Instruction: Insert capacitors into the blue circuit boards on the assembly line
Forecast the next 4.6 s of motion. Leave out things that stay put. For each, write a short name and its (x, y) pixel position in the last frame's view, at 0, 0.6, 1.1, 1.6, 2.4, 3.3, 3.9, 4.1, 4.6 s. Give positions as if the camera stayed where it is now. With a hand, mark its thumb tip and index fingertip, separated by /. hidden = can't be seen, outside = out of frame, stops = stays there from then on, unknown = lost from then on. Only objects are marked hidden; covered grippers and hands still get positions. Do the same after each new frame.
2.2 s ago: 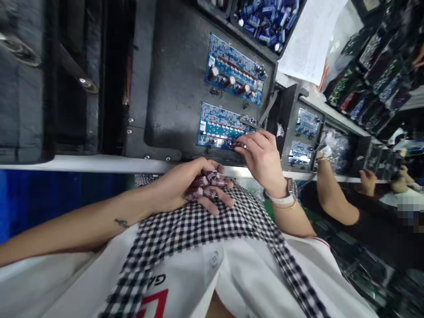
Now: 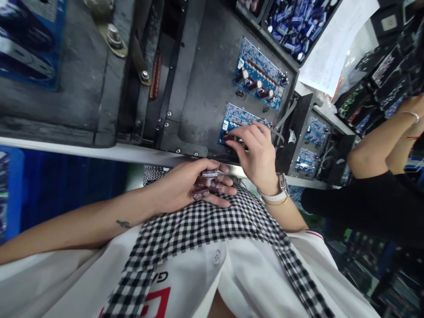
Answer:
handful of blue capacitors: hidden hidden outside outside outside (279, 122) stops
blue capacitor: hidden hidden hidden (310, 22) (280, 90) stops
blue capacitor: hidden hidden hidden hidden hidden (283, 104) (276, 98) (275, 97) (272, 97)
right hand: (230, 142)/(226, 138) (251, 125)/(246, 111) (290, 49)/(288, 43) (315, 21)/(311, 19) (285, 91)/(281, 89) (303, 104)/(296, 91) (288, 98)/(281, 94) (287, 99)/(280, 94) (287, 101)/(276, 95)

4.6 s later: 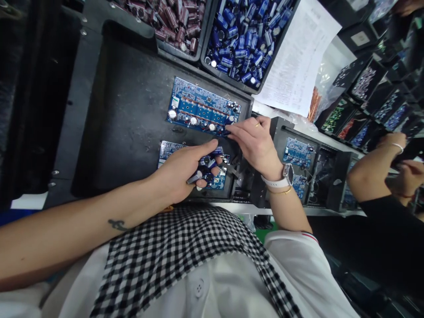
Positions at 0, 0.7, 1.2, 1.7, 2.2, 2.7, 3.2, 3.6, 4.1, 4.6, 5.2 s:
handful of blue capacitors: (208, 168) (213, 171) (208, 170) (206, 178) (177, 206) (172, 197) (180, 232) (180, 251) (177, 239) (181, 236) (188, 238)
blue capacitor: hidden hidden hidden hidden hidden (200, 167) (218, 185) (220, 175) (221, 175) (216, 175) (222, 176)
left hand: (221, 144)/(221, 152) (224, 147)/(230, 159) (223, 141)/(228, 154) (220, 158)/(228, 159) (200, 172)/(207, 180) (191, 176)/(203, 166) (206, 205)/(210, 200) (204, 226)/(216, 219) (203, 209)/(211, 210) (206, 209)/(213, 207) (209, 219)/(216, 219)
right hand: (234, 137)/(223, 130) (244, 130)/(236, 124) (240, 132)/(232, 122) (243, 144)/(240, 138) (239, 137)/(243, 136) (236, 136)/(241, 135) (221, 193)/(212, 184) (222, 184)/(215, 175) (221, 185)/(216, 175) (217, 190)/(212, 178) (221, 195)/(214, 186)

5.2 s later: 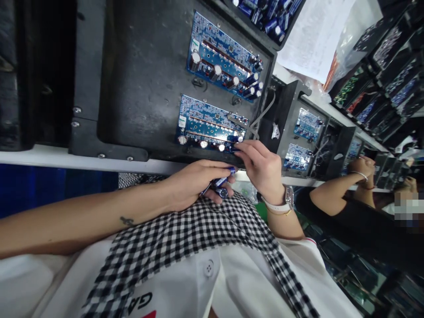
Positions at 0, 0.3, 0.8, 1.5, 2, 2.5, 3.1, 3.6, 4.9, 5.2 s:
handful of blue capacitors: (219, 186) (218, 187) (224, 193) (225, 195) (214, 214) hidden hidden hidden hidden hidden
left hand: (234, 173)/(240, 174) (237, 167)/(240, 174) (238, 183)/(241, 186) (237, 175)/(242, 182) (235, 205)/(235, 211) (129, 135)/(106, 97) (82, 115)/(93, 97) (86, 115)/(102, 91) (125, 116)/(89, 82) (258, 130)/(217, 114)
right hand: (241, 155)/(234, 147) (241, 168)/(239, 150) (253, 151)/(243, 143) (254, 165)/(248, 159) (253, 160)/(248, 154) (254, 160)/(247, 157) (247, 169)/(243, 162) (250, 166)/(250, 151) (247, 146)/(241, 142) (263, 157)/(258, 148)

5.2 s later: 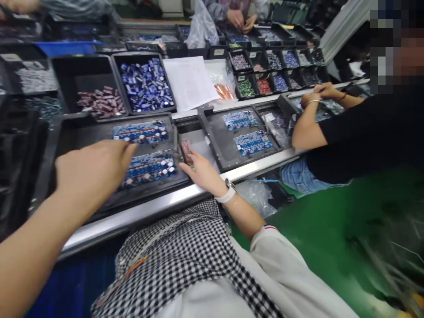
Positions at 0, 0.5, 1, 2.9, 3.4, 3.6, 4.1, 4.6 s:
black tray with two blue circuit boards: (240, 134) (241, 135) (150, 134) (91, 158) stops
handful of blue capacitors: hidden hidden hidden (139, 75) (111, 71) (94, 69) (87, 145) (95, 153)
blue capacitor: hidden hidden hidden (154, 108) (151, 123) stops
left hand: (136, 149)/(125, 158) (215, 134)/(208, 137) (82, 131)/(80, 140) (149, 80)/(154, 75) unknown
right hand: (186, 161)/(186, 159) (263, 125)/(265, 126) (208, 124)/(211, 115) (155, 107)/(146, 101) (152, 119)/(145, 120) (149, 118)/(146, 121) (149, 116)/(146, 119) (162, 102)/(152, 102)

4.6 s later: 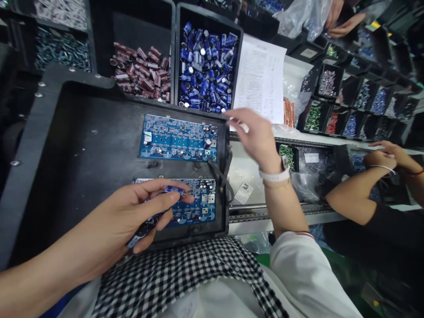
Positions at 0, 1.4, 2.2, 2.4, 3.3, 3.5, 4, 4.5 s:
handful of blue capacitors: (151, 221) (164, 216) (191, 234) (194, 227) (179, 222) (183, 217) (179, 215) (179, 225)
blue capacitor: hidden hidden hidden hidden (201, 186) (208, 157) stops
left hand: (189, 197)/(188, 192) (185, 193)/(183, 191) (217, 211)/(216, 211) (206, 201)/(210, 209) (187, 190)/(193, 185) (194, 196)/(201, 186) (189, 188)/(198, 184) (191, 183)/(198, 192)

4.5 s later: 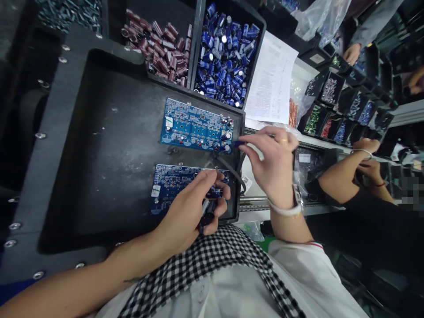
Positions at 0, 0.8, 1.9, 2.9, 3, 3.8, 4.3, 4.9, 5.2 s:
handful of blue capacitors: (209, 208) (211, 201) (202, 225) (195, 286) (195, 288) (191, 293) (196, 276) (194, 290) hidden
blue capacitor: hidden hidden hidden hidden hidden (216, 249) (221, 211) (224, 213) (225, 214)
left hand: (220, 171)/(225, 180) (228, 179)/(229, 172) (220, 204)/(226, 194) (224, 251)/(234, 257) (223, 254)/(234, 260) (215, 240)/(220, 263) (220, 249)/(232, 264) (223, 256)/(218, 258) (222, 280)/(219, 258)
right hand: (239, 152)/(233, 147) (241, 141)/(233, 138) (239, 151)/(240, 150) (232, 208)/(223, 199) (231, 204)/(222, 195) (226, 248)/(217, 233) (229, 216)/(223, 207) (230, 254)/(221, 241) (246, 222)/(235, 213)

